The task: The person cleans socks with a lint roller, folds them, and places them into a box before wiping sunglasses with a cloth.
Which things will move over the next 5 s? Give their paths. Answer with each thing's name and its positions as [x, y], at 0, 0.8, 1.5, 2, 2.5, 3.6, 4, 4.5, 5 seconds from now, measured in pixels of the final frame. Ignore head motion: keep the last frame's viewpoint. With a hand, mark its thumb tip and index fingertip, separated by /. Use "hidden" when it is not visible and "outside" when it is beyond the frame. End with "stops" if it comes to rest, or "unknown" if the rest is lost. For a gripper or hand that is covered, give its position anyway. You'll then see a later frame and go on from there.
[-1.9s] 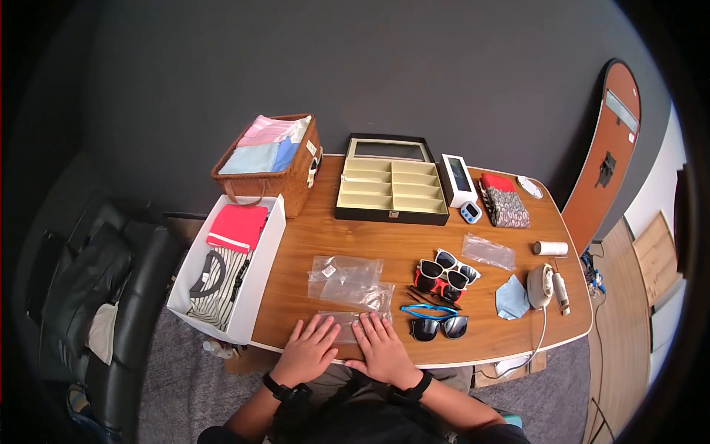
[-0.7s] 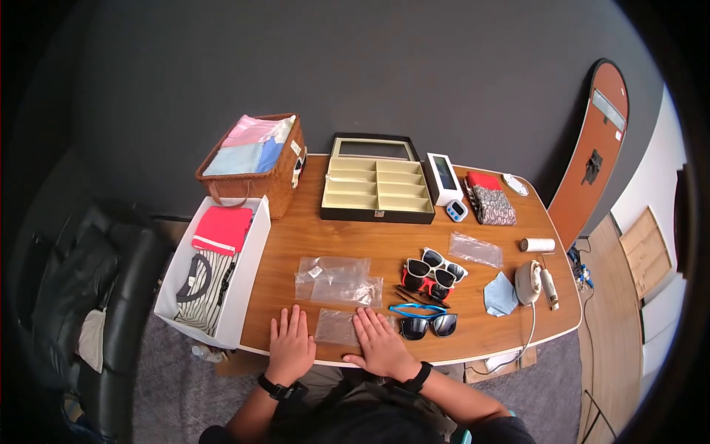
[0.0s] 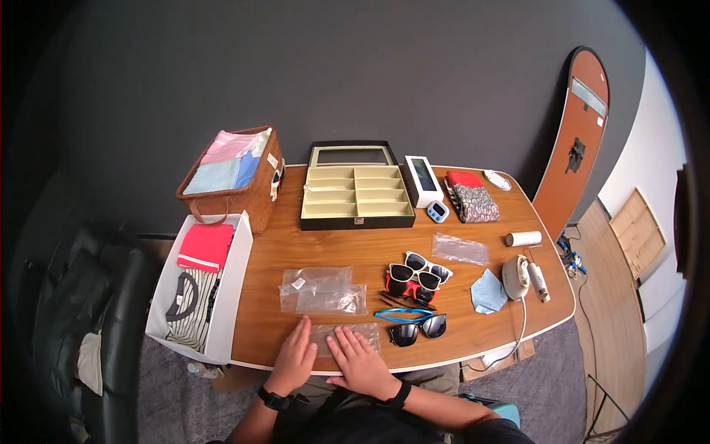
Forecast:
clear plastic sleeve: [344, 340] [471, 227] [461, 251] [460, 251] [460, 251] [460, 251] [460, 251] [460, 251] hidden
clear plastic sleeve with white label: [317, 282] [317, 282] [317, 282] [330, 332] [323, 346] [325, 344] [337, 342] [425, 305] [456, 249]
left hand: [315, 346]/[306, 321] [303, 339]/[289, 315] [309, 316]/[304, 299] [320, 370]/[314, 346] [327, 357]/[321, 332] [301, 351]/[288, 326] [315, 356]/[305, 332] [299, 348]/[286, 325] [299, 347]/[286, 325]
right hand: [328, 378]/[333, 338] [469, 242]/[468, 223] [445, 262]/[448, 239] [335, 372]/[334, 337] [340, 370]/[333, 342] [348, 380]/[353, 337] [326, 378]/[320, 342] [450, 295]/[430, 287] [464, 256]/[456, 239]

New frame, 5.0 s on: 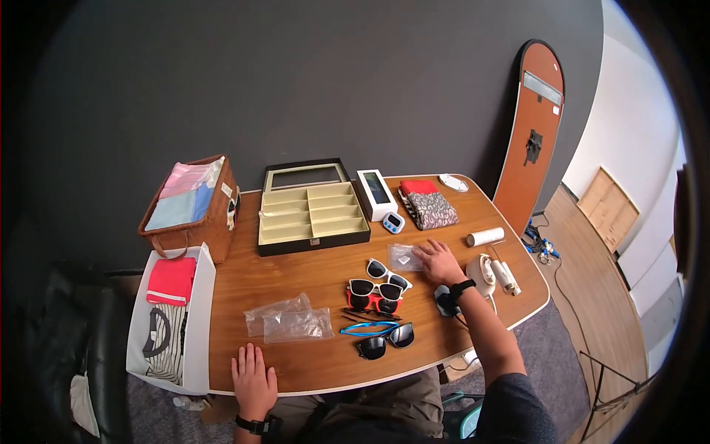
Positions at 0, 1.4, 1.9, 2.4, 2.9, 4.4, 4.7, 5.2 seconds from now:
clear plastic sleeve: [297, 325] [291, 363] [291, 363] [287, 365] [290, 364] [417, 256] stops
clear plastic sleeve: [277, 311] [277, 311] [277, 311] [277, 311] [277, 311] [277, 311] [277, 311] [306, 348]
left hand: [271, 371]/[256, 351] [278, 372]/[262, 352] [270, 373]/[256, 352] [266, 374]/[252, 353] [270, 374]/[259, 352] [259, 376]/[250, 356] [264, 361]/[252, 341] [308, 369]/[299, 345]
right hand: [424, 263]/[414, 248] [306, 398]/[300, 360] [309, 400]/[303, 358] [307, 396]/[298, 354] [314, 397]/[305, 353] [413, 261]/[414, 245] [444, 228]/[440, 219] [319, 382]/[309, 357]

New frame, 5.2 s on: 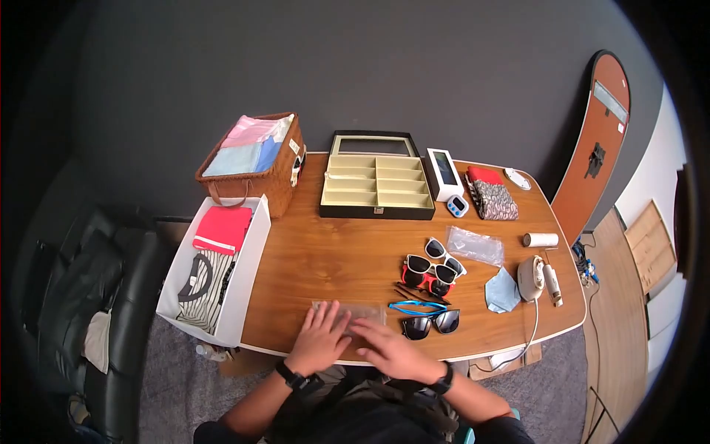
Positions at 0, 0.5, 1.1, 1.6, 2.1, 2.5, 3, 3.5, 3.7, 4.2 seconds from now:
clear plastic sleeve: [349, 316] [349, 328] [345, 329] [348, 328] [346, 327] [344, 327] [348, 329] [345, 330] [361, 354] [357, 342]
left hand: [348, 338]/[345, 312] [337, 338]/[330, 314] [311, 337]/[298, 313] [327, 325]/[315, 320] [320, 319]/[310, 303] [298, 312]/[292, 303] [321, 312]/[313, 306] [323, 322]/[319, 321] [340, 334]/[336, 330] [324, 322]/[324, 331]
right hand: [360, 353]/[355, 325] [340, 356]/[350, 320] [341, 357]/[352, 319] [341, 356]/[354, 320] [342, 356]/[354, 319] [341, 356]/[353, 320] [341, 356]/[352, 320] [344, 352]/[354, 314] [347, 331]/[350, 320] [358, 311]/[361, 304]

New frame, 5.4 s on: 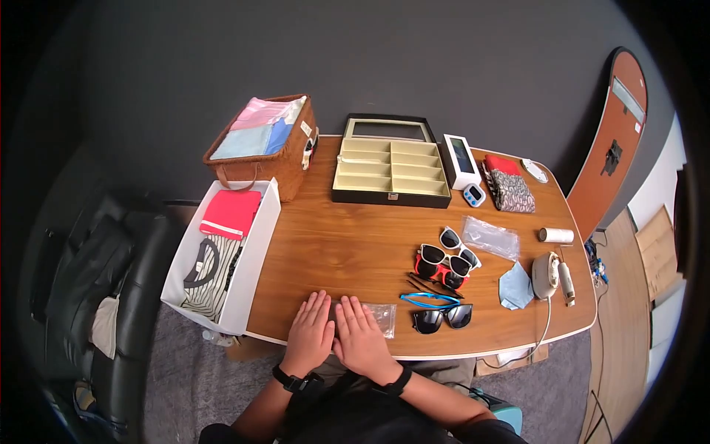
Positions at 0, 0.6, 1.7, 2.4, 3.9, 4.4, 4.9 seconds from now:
clear plastic sleeve: [361, 319] [357, 318] [540, 208] [486, 236] [486, 237] [485, 236] [491, 237]
left hand: [333, 324]/[328, 299] [339, 328]/[324, 299] [296, 309]/[284, 287] [296, 309]/[285, 289] stops
right hand: [336, 338]/[341, 307] [361, 345]/[380, 311] [532, 230]/[533, 209] [502, 232]/[502, 224] [511, 242]/[519, 231] [470, 247]/[475, 229] [486, 245]/[494, 227]

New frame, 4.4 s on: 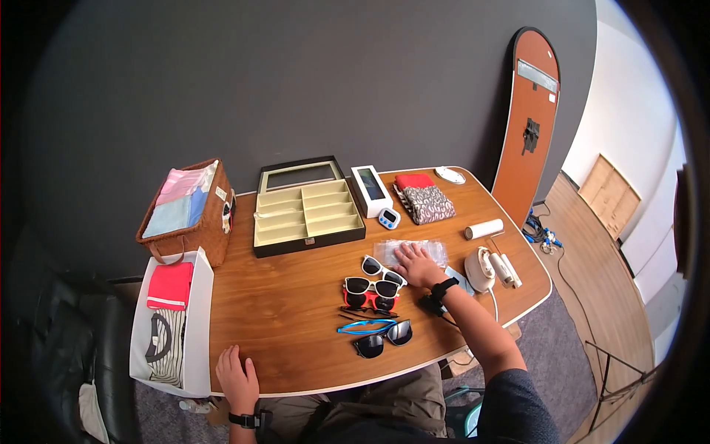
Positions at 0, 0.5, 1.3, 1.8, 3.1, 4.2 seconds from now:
dark thin-framed sunglasses: [384, 339] [384, 339] [384, 339] [384, 339] [324, 307] [296, 315]
blue-framed sunglasses: [367, 326] [367, 326] [367, 326] [367, 326] [316, 292] [274, 291]
brown-framed sunglasses: [368, 314] [368, 314] [368, 314] [368, 314] [314, 272] [293, 270]
red-framed sunglasses: [371, 301] [371, 301] [371, 301] [371, 301] [347, 277] [313, 296]
cream-framed sunglasses: [372, 286] [372, 286] [372, 286] [372, 286] [356, 267] [328, 282]
white-framed sunglasses: [383, 271] [383, 271] [383, 271] [383, 271] [372, 263] [337, 271]
light blue cleaning cloth: [458, 281] [458, 281] [458, 281] [458, 281] [458, 281] [404, 295]
right hand: [395, 267]/[397, 250] [411, 261]/[415, 242] [422, 255]/[418, 250] [441, 286]/[439, 280] [351, 287]/[363, 260] [415, 304]/[418, 299]

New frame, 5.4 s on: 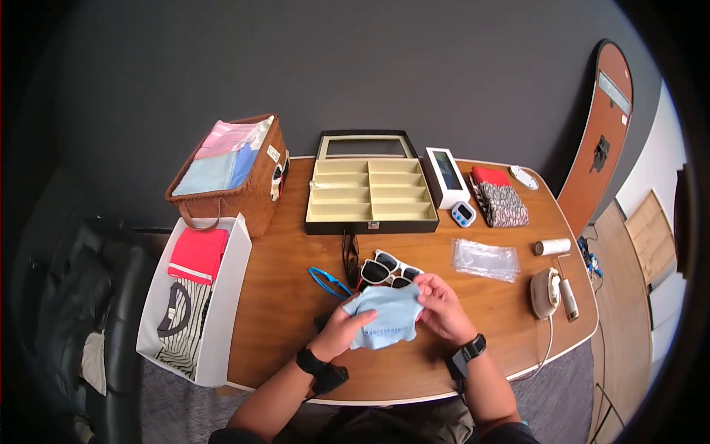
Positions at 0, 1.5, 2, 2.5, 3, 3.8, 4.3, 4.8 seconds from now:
dark thin-framed sunglasses: [353, 327] [353, 327] [353, 327] [353, 327] [353, 327] [349, 322] [378, 313] [387, 320]
light blue cleaning cloth: [385, 315] [447, 298] [427, 297] [421, 315] [439, 296] [438, 298] [414, 299] [423, 286]
left hand: [375, 310]/[384, 295] [336, 300]/[347, 277] [345, 318]/[365, 293] [310, 295]/[329, 276] [343, 300]/[350, 290] [354, 321]/[340, 316] [373, 309]/[373, 314] [378, 312]/[383, 318]
right hand: [420, 292]/[412, 281] [451, 276]/[449, 283] [431, 285]/[427, 290] [417, 307]/[414, 317] [446, 278]/[446, 287] [446, 278]/[449, 275] [422, 299]/[415, 282] [438, 278]/[424, 266]

